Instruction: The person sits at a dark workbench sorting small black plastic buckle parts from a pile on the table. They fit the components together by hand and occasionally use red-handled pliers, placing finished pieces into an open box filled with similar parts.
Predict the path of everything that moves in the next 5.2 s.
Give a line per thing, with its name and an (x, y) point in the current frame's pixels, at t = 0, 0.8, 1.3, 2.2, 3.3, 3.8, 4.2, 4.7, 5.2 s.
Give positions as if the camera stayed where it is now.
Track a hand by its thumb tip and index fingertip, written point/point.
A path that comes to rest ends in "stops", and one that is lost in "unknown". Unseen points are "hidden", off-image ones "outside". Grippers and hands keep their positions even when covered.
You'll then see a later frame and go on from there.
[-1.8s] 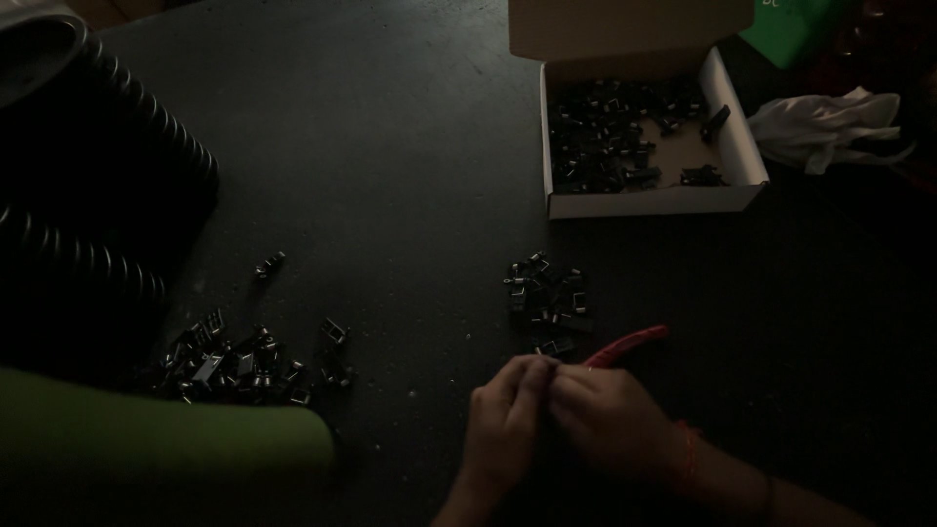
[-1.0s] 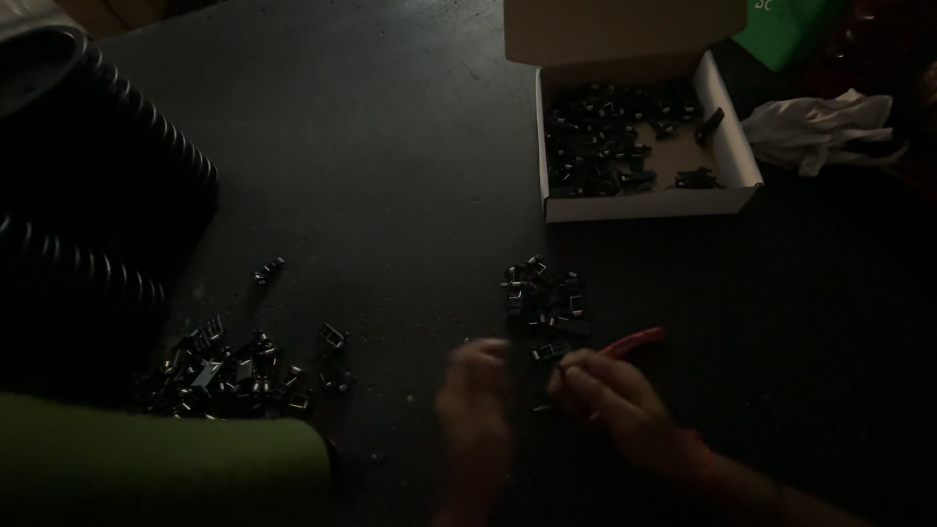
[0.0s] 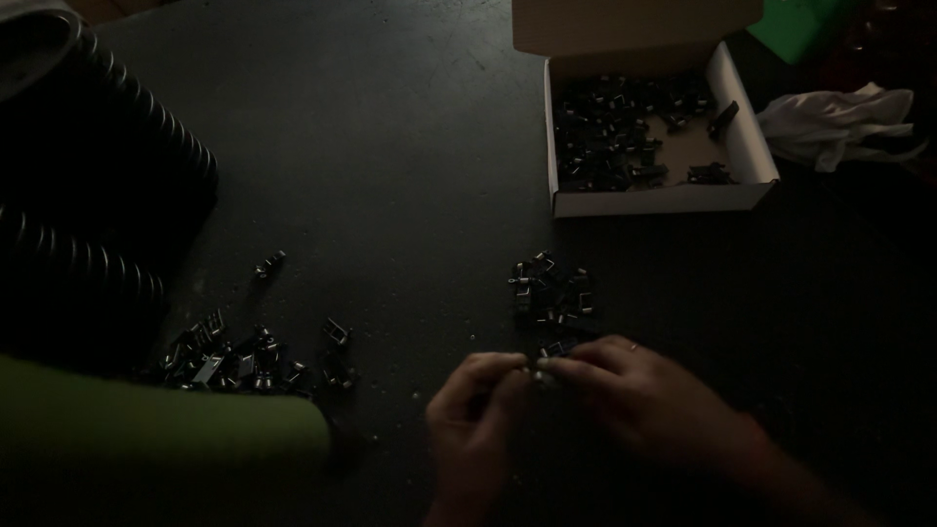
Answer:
red-handled pliers: (583, 375) (583, 378) (577, 376) (580, 388) (613, 369) stops
small black buckle part: (533, 367) (544, 386) (542, 389) (550, 382) (529, 394) (544, 370) (556, 365) (562, 373) hidden
left hand: (509, 371)/(520, 364) (528, 389)/(532, 384) (529, 391)/(531, 389) (534, 384)/(536, 385) (497, 353)/(519, 320) (526, 367)/(526, 351) (540, 375)/(543, 352) (548, 378)/(549, 358) (403, 330)/(387, 307)
right hand: (590, 403)/(546, 359) (570, 406)/(547, 363) (563, 418)/(546, 360) (580, 402)/(557, 364) (558, 405)/(549, 396) (584, 379)/(569, 371) (584, 376)/(574, 366) (579, 369)/(574, 368) (598, 338)/(590, 322)

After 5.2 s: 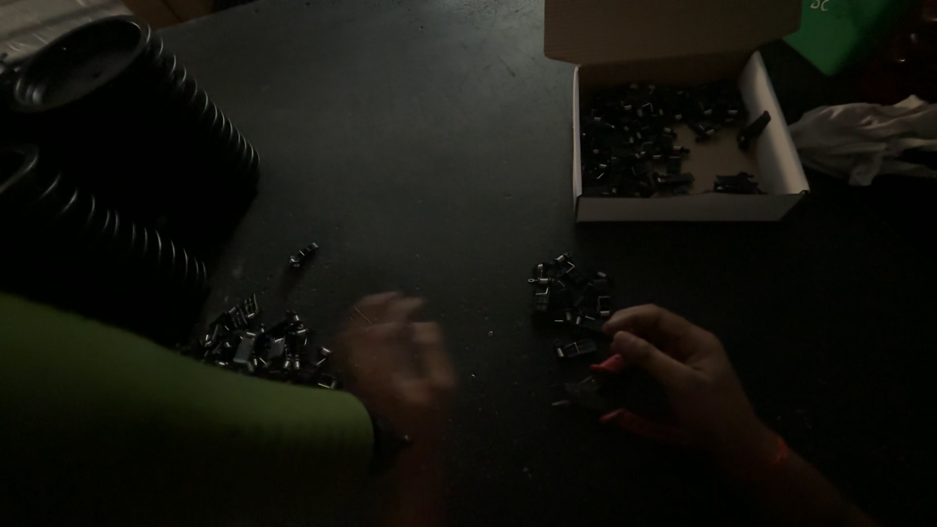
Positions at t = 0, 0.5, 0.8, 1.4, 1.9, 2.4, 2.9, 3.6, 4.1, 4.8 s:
red-handled pliers: (615, 388) (615, 388) (615, 388) (615, 388) (615, 388) (615, 388) (618, 388) (602, 376) (599, 374) (597, 383)
small black buckle part: hidden (537, 324) (537, 330) (577, 363) (459, 348) (581, 376) (542, 349) (565, 363) (565, 374) (563, 384)
left hand: (428, 324)/(413, 302) (540, 336)/(533, 326) (524, 343)/(524, 315) (565, 372)/(568, 346) (461, 341)/(482, 331) (568, 380)/(579, 375) (529, 356)/(540, 340) (543, 374)/(554, 361) (543, 383)/(555, 373) (544, 392)/(554, 383)
right hand: (619, 344)/(611, 328) (608, 351)/(594, 347) (597, 366)/(589, 349) (593, 367)/(582, 372) (605, 382)/(605, 415) (598, 404)/(578, 394) (634, 426)/(618, 361) (603, 398)/(573, 344) (601, 407)/(572, 349) (610, 413)/(576, 365)

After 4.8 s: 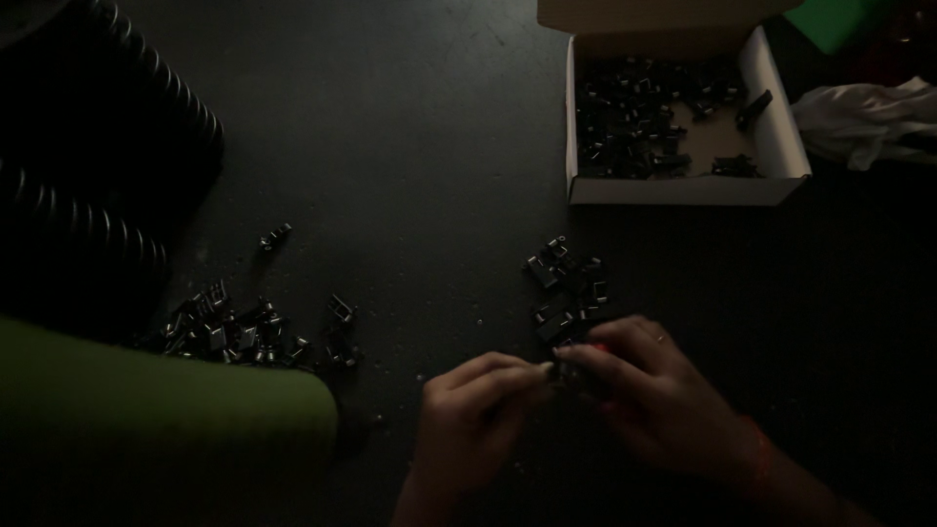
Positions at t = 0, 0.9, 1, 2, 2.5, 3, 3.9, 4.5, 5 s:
red-handled pliers: (596, 375) (607, 372) (623, 367) stops
small black buckle part: (555, 372) (568, 351) (585, 365) (565, 368) (573, 356) (580, 366) hidden hidden hidden
small black buckle part: hidden hidden hidden hidden hidden (549, 319) (549, 319) (546, 345) (564, 357)
left hand: (535, 380)/(545, 371) (552, 363)/(569, 358) (563, 372)/(581, 368) (550, 350)/(569, 334) (559, 367)/(560, 344) (566, 379)/(570, 356) (514, 323)/(509, 297) (519, 341)/(518, 341) (562, 357)/(556, 349)
right hand: (600, 399)/(567, 352) (600, 395)/(588, 347) (602, 390)/(588, 354) (562, 413)/(562, 403) (601, 370)/(591, 358) (608, 380)/(601, 370) (615, 324)/(601, 307) (583, 363)/(563, 351) (573, 381)/(564, 379)

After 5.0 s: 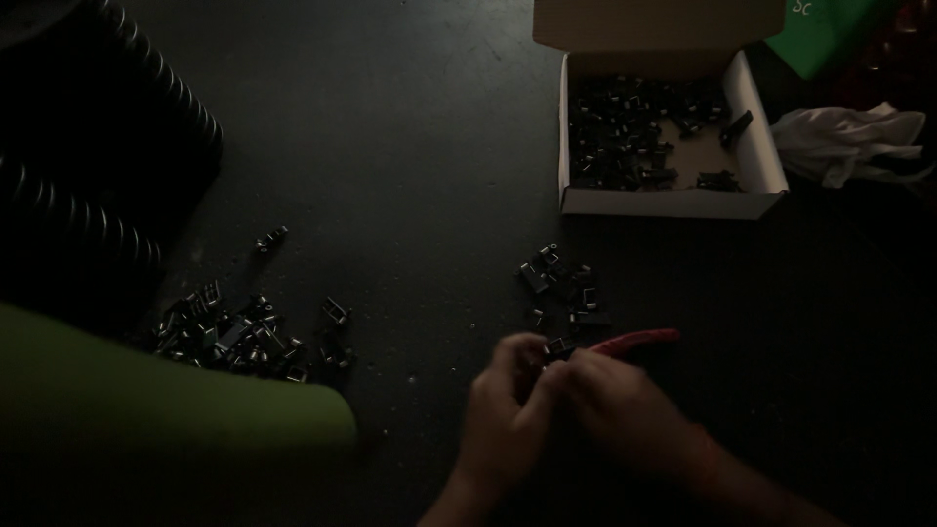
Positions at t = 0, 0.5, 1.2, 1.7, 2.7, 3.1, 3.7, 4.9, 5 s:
red-handled pliers: (612, 350) (612, 350) (593, 375) (568, 369) (572, 368) (581, 376) (589, 369) (604, 359) (604, 359)
small black buckle part: (553, 363) (536, 354) (526, 347) (545, 361) (556, 376) (554, 382) (535, 352) (561, 372) (558, 372)
left hand: (551, 363)/(546, 356) (512, 351)/(529, 348) (503, 351)/(511, 343) (527, 365)/(536, 365) (534, 376)/(544, 376) (536, 383)/(545, 381) (507, 355)/(522, 348) (543, 363)/(548, 356) (541, 367)/(536, 351)
right hand: (562, 388)/(553, 386) (586, 373)/(557, 381) (612, 420)/(591, 349) (570, 402)/(550, 339) (569, 399)/(558, 337) (574, 396)/(561, 356) (589, 408)/(563, 352) (574, 412)/(562, 404) (588, 389)/(576, 382)

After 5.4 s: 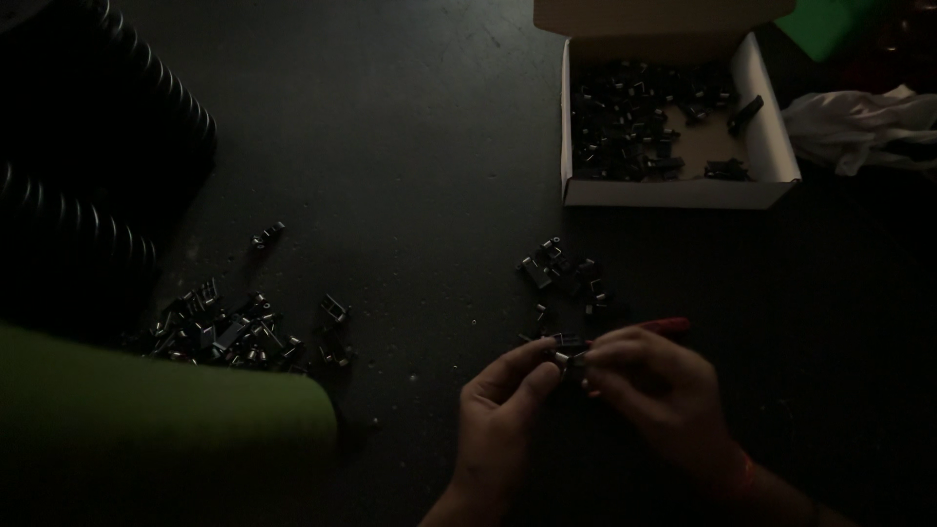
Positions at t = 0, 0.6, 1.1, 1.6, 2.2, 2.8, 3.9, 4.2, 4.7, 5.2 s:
red-handled pliers: (609, 363) (609, 363) (609, 363) (609, 363) (609, 363) (609, 363) (606, 372) (597, 368) (579, 377) (576, 379)
small black buckle part: (568, 360) (574, 367) (374, 318) (293, 296) stops
small black buckle part: hidden hidden (555, 340) (544, 333) (563, 358) (496, 349) (536, 356) (537, 355) (546, 368) (549, 365)
left hand: (550, 365)/(560, 345) (559, 379)/(565, 356) (419, 329)/(420, 318) (521, 345)/(535, 316) (565, 371)/(570, 358) (481, 340)/(494, 336) (529, 357)/(538, 358) (523, 357)/(530, 360) (529, 371)/(532, 373) (529, 373)/(532, 368)
right hand: (597, 372)/(589, 354) (605, 377)/(597, 364) (644, 316)/(623, 315) (612, 322)/(594, 314) (584, 362)/(565, 381) (576, 379)/(561, 394) (621, 415)/(595, 345) (606, 390)/(563, 334) (592, 403)/(565, 351) (586, 401)/(561, 345)

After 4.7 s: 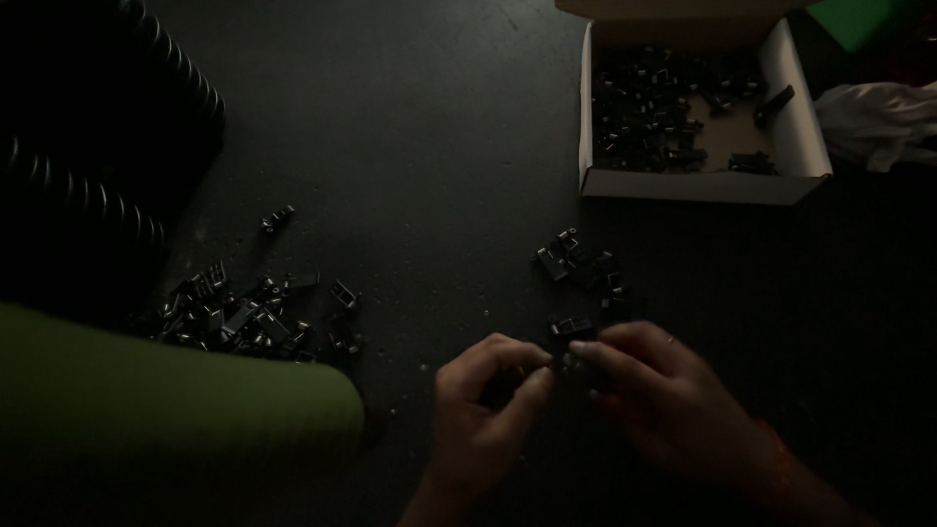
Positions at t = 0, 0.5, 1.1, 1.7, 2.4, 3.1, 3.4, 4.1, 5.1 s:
small black buckle part: (559, 362) (562, 359) (564, 372) (563, 371) (570, 369) (590, 357) (549, 377) (578, 349) (384, 290)
left hand: (542, 365)/(544, 366) (542, 366)/(544, 362) (547, 376)/(545, 373) (545, 370)/(548, 365) (552, 376)/(551, 368) (564, 355)/(573, 338) (528, 343)/(542, 302) (562, 356)/(563, 328) (432, 312)/(422, 289)
right hand: (602, 398)/(577, 344) (597, 396)/(574, 339) (604, 402)/(584, 349) (586, 400)/(573, 339) (596, 394)/(574, 349) (613, 376)/(605, 357) (575, 405)/(572, 387) (618, 366)/(605, 347) (645, 305)/(624, 303)

